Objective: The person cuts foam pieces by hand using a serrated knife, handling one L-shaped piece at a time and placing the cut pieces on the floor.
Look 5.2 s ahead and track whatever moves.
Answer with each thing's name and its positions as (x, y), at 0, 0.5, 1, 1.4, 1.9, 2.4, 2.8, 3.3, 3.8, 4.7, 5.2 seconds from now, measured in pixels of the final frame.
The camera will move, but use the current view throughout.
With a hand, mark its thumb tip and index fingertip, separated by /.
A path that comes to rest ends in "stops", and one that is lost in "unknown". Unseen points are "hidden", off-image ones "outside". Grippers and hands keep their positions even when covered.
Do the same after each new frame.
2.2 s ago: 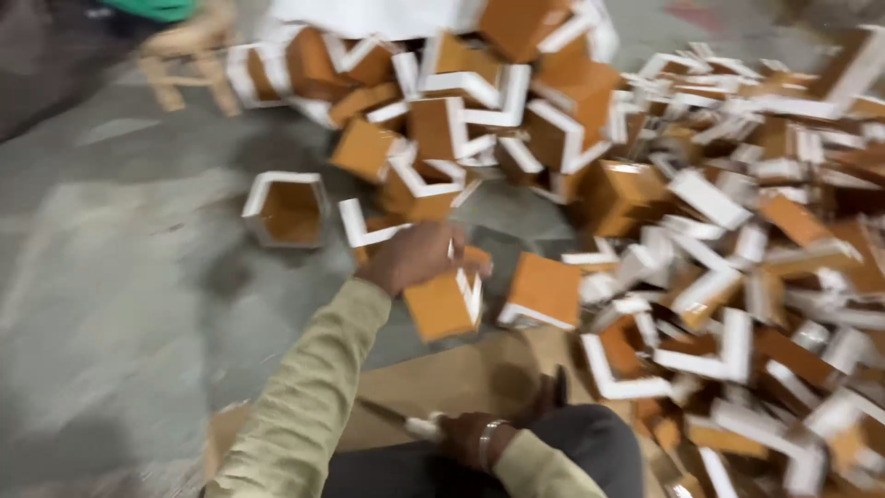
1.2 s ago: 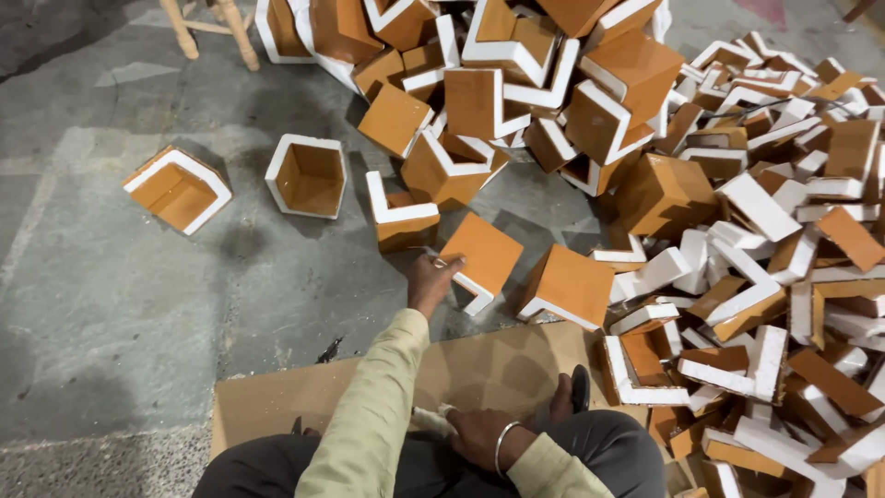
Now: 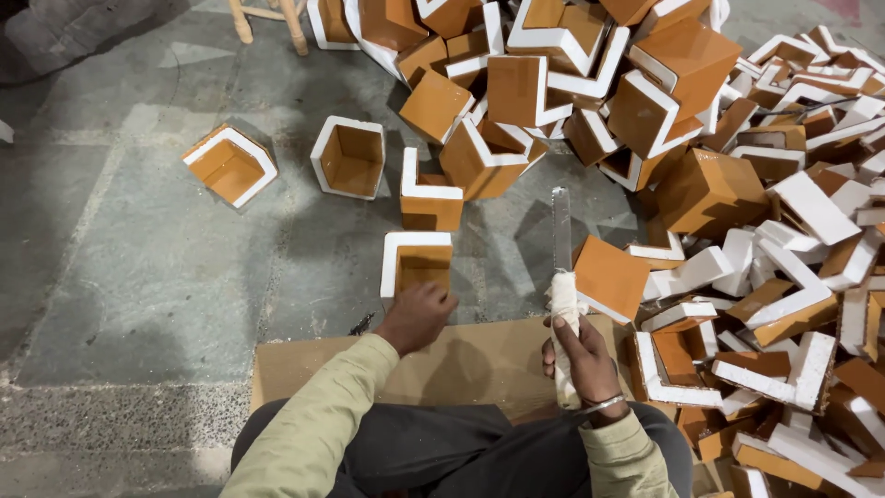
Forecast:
serrated knife with white wrapped handle: (563, 284) (565, 281) (560, 283) (539, 300) (447, 300) (441, 299) (439, 299) (435, 291) (437, 301) (430, 282) (442, 307)
orange and white foam corner piece: (416, 268) (412, 257) (422, 290) (423, 291) (417, 289) (417, 290) (419, 290) (423, 289) (426, 291) (424, 282) (428, 281)
left hand: (437, 309)/(446, 296) (384, 270)/(353, 242) (363, 287)/(366, 278) (403, 287)/(376, 241) (409, 299)/(376, 252) (409, 302)/(373, 257) (411, 278)/(386, 248) (404, 266)/(405, 262) (403, 270)/(405, 266) (410, 266)/(410, 263) (407, 262)/(411, 259)
right hand: (558, 319)/(547, 324) (559, 320)/(547, 324) (554, 320)/(543, 325) (533, 329)/(531, 328) (452, 336)/(465, 328) (447, 337)/(460, 332) (448, 335)/(459, 330) (443, 323)/(454, 317) (446, 332)/(456, 324) (445, 320)/(454, 315) (453, 338)/(462, 326)

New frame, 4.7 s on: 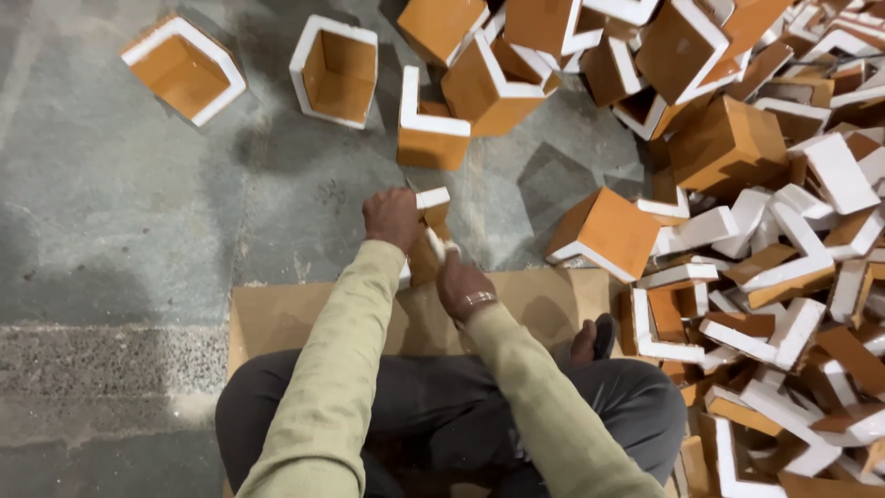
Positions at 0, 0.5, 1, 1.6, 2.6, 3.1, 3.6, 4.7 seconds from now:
serrated knife with white wrapped handle: (431, 237) (443, 264) (444, 279) (441, 277) (471, 314) (464, 294) (450, 264) (448, 277)
orange and white foam corner piece: (422, 235) (427, 235) (429, 239) (417, 230) (428, 255) (425, 251) (423, 238) (424, 241)
left hand: (410, 218)/(410, 214) (408, 213)/(412, 210) (410, 212)/(413, 209) (419, 245)/(385, 192) (398, 194)/(384, 184) (431, 277)/(428, 262) (435, 256)/(429, 256) (435, 258)/(432, 254)
right hand: (447, 278)/(456, 273) (454, 298)/(463, 284) (455, 308)/(463, 302) (456, 307)/(462, 297) (488, 346)/(497, 336) (474, 332)/(486, 322) (462, 301)/(471, 297) (455, 300)/(464, 297)

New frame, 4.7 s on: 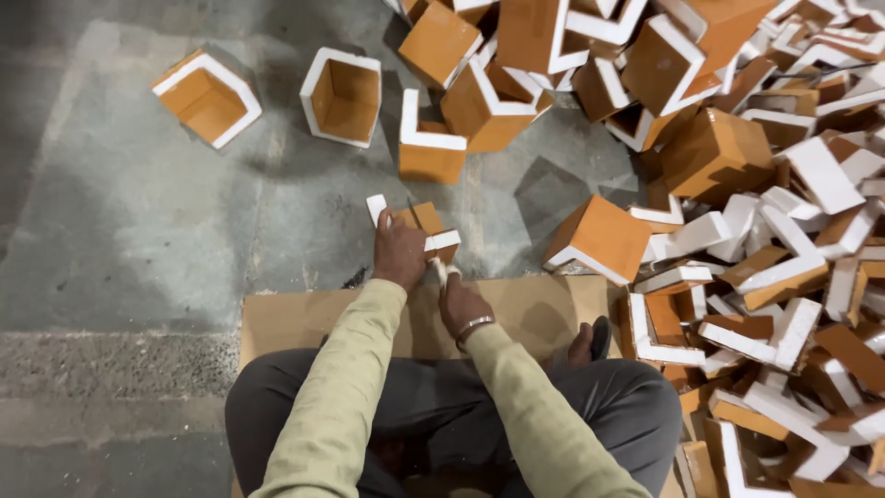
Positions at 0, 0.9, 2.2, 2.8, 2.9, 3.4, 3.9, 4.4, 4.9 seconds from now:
serrated knife with white wrapped handle: (438, 266) (442, 269) (468, 308) (456, 326) (454, 330) (442, 347) (436, 338) (409, 324) (473, 340)
orange and white foam corner piece: (416, 232) (422, 254) (416, 229) (401, 263) (398, 270) (384, 302) (206, 113) (233, 85) (233, 85)
orange and white foam corner piece: (597, 241) (597, 241) (597, 241) (597, 241) (597, 241) (597, 241) (597, 241) (623, 234) (400, 249)
narrow L-shaped foam strip: hidden hidden (443, 220) (806, 55) outside hidden hidden hidden hidden
left hand: (424, 246)/(422, 243) (466, 244)/(429, 217) (457, 208)/(425, 182) (742, 102)/outside (811, 98)/outside (433, 274)/(412, 262) (382, 239)/(375, 207) (597, 248)/(625, 220) (399, 219)/(385, 208)
right hand: (445, 287)/(454, 284) (456, 290)/(464, 286) (486, 341)/(494, 334) (443, 332)/(447, 319) unknown

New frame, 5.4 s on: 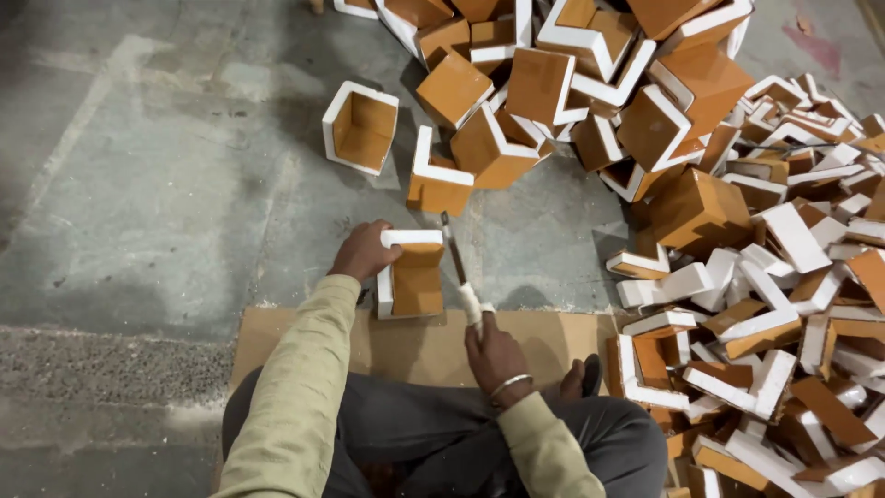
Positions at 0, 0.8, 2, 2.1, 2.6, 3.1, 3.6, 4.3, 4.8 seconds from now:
serrated knife with white wrapped handle: (466, 288) (445, 290) (442, 295) (440, 290) (440, 294) (438, 287) stops
orange and white foam corner piece: (409, 273) (415, 275) (423, 278) (423, 279) (423, 283) (426, 283) stops
left hand: (400, 254)/(392, 237) (405, 256)/(393, 243) (410, 254)/(410, 249) (409, 255)/(410, 250) (406, 254)/(410, 252) (409, 254)/(411, 252) (419, 253)/(413, 249) (416, 257)/(419, 252) (419, 261)/(422, 254)
right hand: (469, 332)/(483, 322) (450, 328)/(462, 320) (445, 332)/(458, 324) (443, 325)/(456, 318) (445, 325)/(455, 318) (444, 316)/(454, 310) (445, 316)/(454, 311) stops

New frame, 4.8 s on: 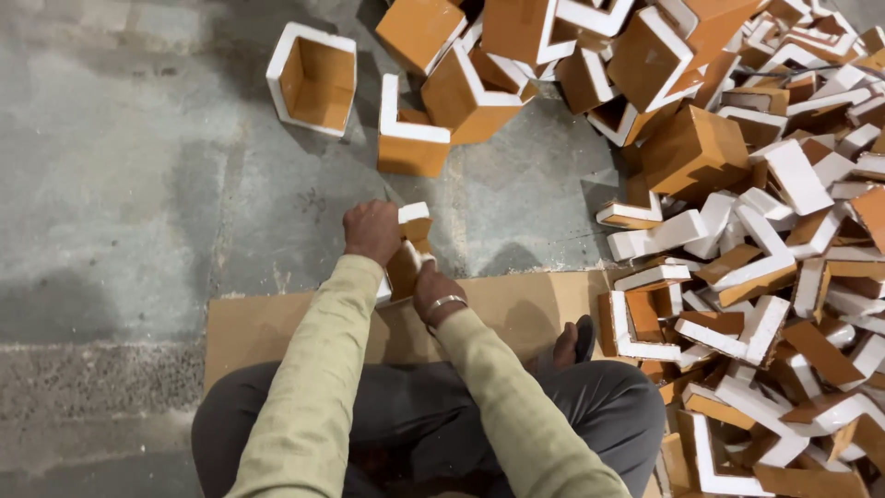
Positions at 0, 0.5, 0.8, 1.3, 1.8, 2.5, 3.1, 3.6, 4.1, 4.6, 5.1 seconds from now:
serrated knife with white wrapped handle: (411, 249) (410, 250) (425, 285) (421, 278) (410, 269) (423, 284) (418, 283) (417, 282) (415, 279) (425, 282) (436, 280)
orange and white foam corner piece: (404, 252) (403, 251) (407, 250) (394, 248) (384, 234) (381, 229) (382, 230) (383, 228) (381, 225) (384, 214) (387, 216)
left hand: (390, 230)/(392, 221) (386, 225)/(390, 221) (389, 222)/(390, 218) (371, 218)/(325, 193) (368, 231)/(339, 195) (362, 222)/(336, 195) (362, 223)/(338, 192) (364, 224)/(340, 192) (360, 211)/(333, 187) (358, 181)/(324, 174) (358, 199)/(344, 200)
right hand: (428, 281)/(434, 275) (425, 281)/(430, 277) (439, 317)/(447, 312) (433, 308)/(442, 303) (417, 300)/(428, 297) (432, 321)/(445, 309) (425, 317)/(438, 309) (425, 314)/(437, 310) (422, 310)/(435, 303) (436, 319)/(449, 307) (447, 318)/(460, 306)

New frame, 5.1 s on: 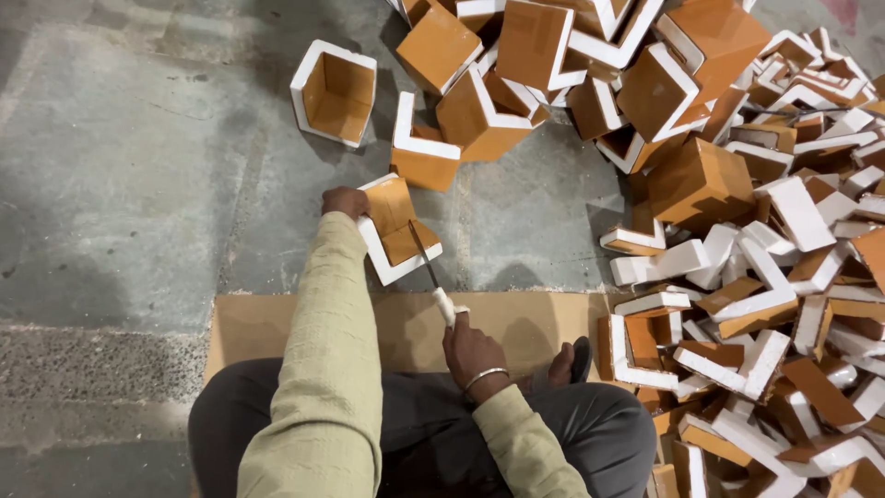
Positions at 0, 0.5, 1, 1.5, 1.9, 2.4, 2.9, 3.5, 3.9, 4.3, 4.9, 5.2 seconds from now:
serrated knife with white wrapped handle: (440, 293) (425, 292) (436, 288) (431, 278) (432, 300) (424, 280) (421, 273) (420, 326) (421, 289) (415, 270) (422, 281) (435, 312)
orange and white foam corner piece: (396, 228) (398, 240) (395, 233) (392, 235) (393, 239) (393, 234) (395, 234) (392, 256) (398, 236) (396, 229) (395, 245) (394, 242)
left hand: (370, 209)/(355, 209) (370, 210)/(368, 211) (377, 177)/(357, 161) (392, 253)/(394, 245) (397, 253)/(396, 249) (403, 250)/(397, 250) (415, 254)/(401, 245) (401, 271)/(395, 260) (400, 246)/(398, 244) (401, 243)/(399, 237) (454, 243)/(417, 227) (446, 235)/(408, 232)
right hand: (448, 332)/(461, 321) (437, 329)/(451, 315) (449, 332)/(461, 321) (440, 318)/(453, 311) (437, 337)/(451, 323) (429, 322)/(441, 315) (425, 308)/(438, 302) (420, 314)/(429, 305) (424, 315)/(436, 307) (420, 297)/(431, 289) (433, 308)/(443, 304) (444, 342)/(455, 337)

